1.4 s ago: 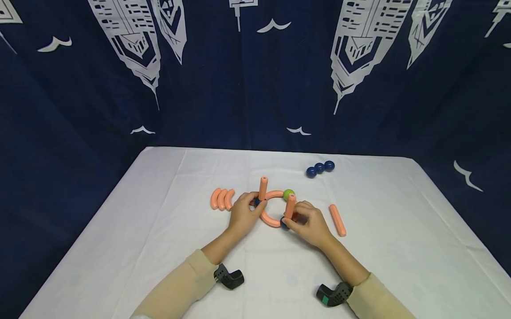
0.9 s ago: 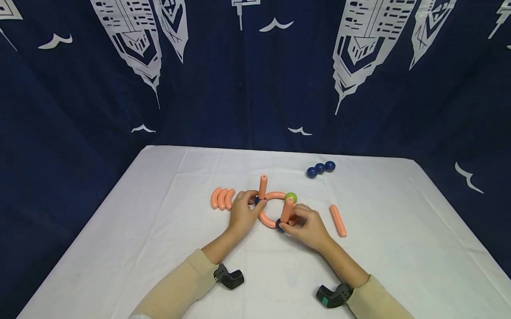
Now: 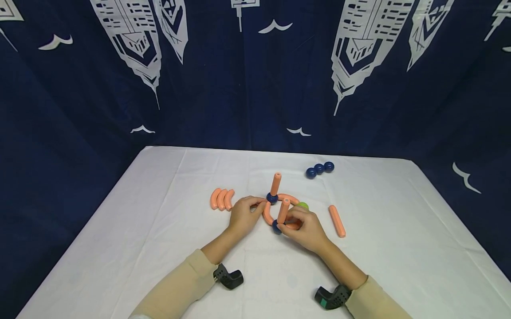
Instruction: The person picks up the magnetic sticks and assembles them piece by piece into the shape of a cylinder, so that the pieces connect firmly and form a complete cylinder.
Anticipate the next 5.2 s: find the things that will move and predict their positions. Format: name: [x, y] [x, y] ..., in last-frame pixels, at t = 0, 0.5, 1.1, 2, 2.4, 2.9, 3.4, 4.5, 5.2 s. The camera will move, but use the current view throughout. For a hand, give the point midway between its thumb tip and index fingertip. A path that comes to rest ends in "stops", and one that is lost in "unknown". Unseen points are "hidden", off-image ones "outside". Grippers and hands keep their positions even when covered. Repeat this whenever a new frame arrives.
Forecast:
straight peach magnetic stick: [337, 221] [337, 221] [337, 221] [337, 221] [337, 221] [337, 221] [337, 221] [335, 210] [338, 216]
left hand: [272, 202] [273, 203] [288, 226] [274, 205] stops
right hand: [286, 224] [290, 220] [304, 207] [301, 209] [300, 210] [299, 210] [300, 210] [339, 208] [342, 214]

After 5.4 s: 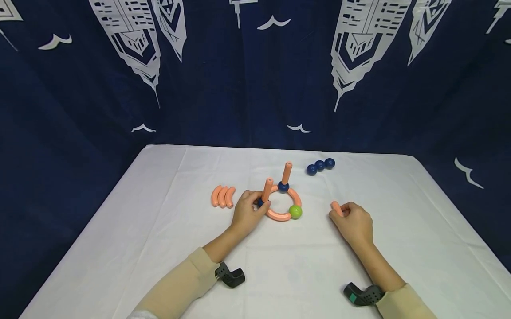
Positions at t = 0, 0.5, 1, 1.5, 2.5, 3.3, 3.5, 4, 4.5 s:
straight peach magnetic stick: [339, 213] [334, 205] [312, 200] [299, 195] [299, 197] [299, 197] [295, 198] [290, 201] [285, 199]
right hand: [343, 210] [337, 204] [315, 193] [304, 188] [303, 195] [299, 209] [297, 210] [293, 213] [291, 213]

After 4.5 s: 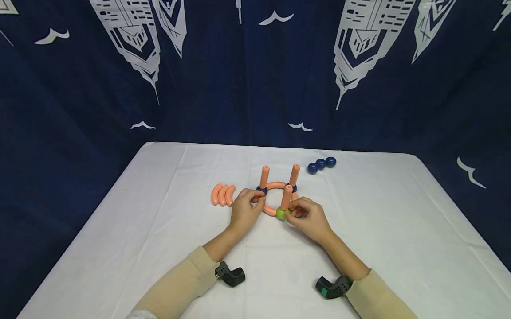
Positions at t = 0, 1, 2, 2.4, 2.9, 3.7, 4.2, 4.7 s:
left hand: [270, 196] [288, 212] [283, 213] stops
right hand: [292, 212] [301, 202] [295, 209] [294, 208] [307, 197] [317, 171] stops

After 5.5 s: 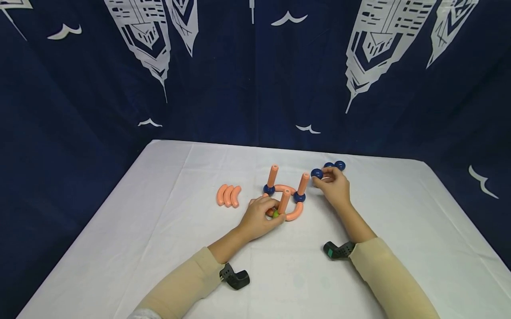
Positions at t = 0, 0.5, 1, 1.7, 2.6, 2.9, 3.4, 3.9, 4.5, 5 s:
straight peach magnetic stick: [283, 201] [284, 202] [284, 201] [284, 202] [284, 203] [284, 203] [284, 203] [281, 202] [272, 193] [266, 189]
dark blue magnetic ball: [317, 175] [317, 177] [316, 174] [298, 180] [290, 187] [290, 186] [290, 186] [286, 185] [278, 177] [270, 174]
left hand: [288, 214] [289, 214] [289, 214] [289, 214] [289, 214] [289, 214] [288, 213] [286, 212] [277, 201] [273, 196]
right hand: [323, 174] [322, 177] [322, 175] [304, 181] [296, 188] [318, 182] [305, 191] [304, 196] [303, 201] [297, 209]

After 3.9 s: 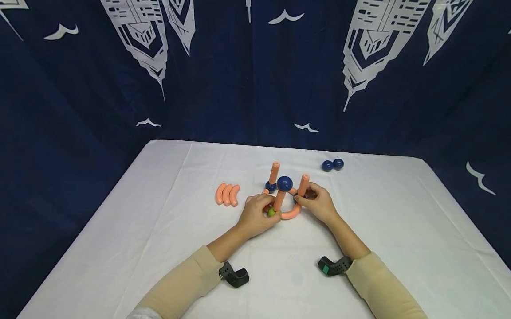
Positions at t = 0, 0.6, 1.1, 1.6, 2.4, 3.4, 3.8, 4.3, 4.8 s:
magnetic ring assembly with upright sticks: [283, 198] [283, 197] [279, 198] [277, 199] [278, 198] [275, 198] stops
straight peach magnetic stick: [279, 200] [271, 191] [264, 187] [261, 186] [261, 187] [258, 184] stops
dark blue magnetic ball: [284, 183] [276, 175] [268, 172] [263, 171] [264, 171] [260, 169] stops
left hand: [284, 210] [275, 199] [271, 195] [270, 193] [264, 187] [292, 211] [288, 213] stops
right hand: [303, 194] [302, 199] [296, 207] [293, 211] [294, 212] [292, 214] [293, 213] [305, 200] [323, 185]

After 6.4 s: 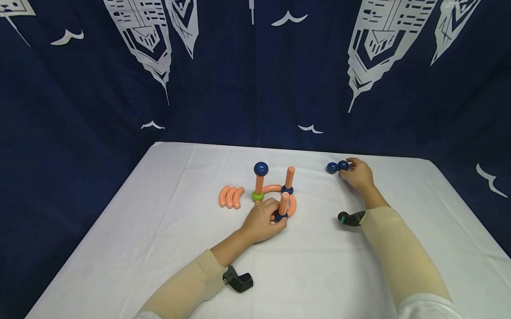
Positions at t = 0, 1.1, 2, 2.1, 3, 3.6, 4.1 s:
dark blue magnetic ball: [343, 166] [349, 167] [345, 169] [343, 170] [324, 178] [307, 183] [292, 185]
right hand: [350, 165] [355, 166] [351, 169] [349, 170] [328, 179] [312, 184] [297, 185]

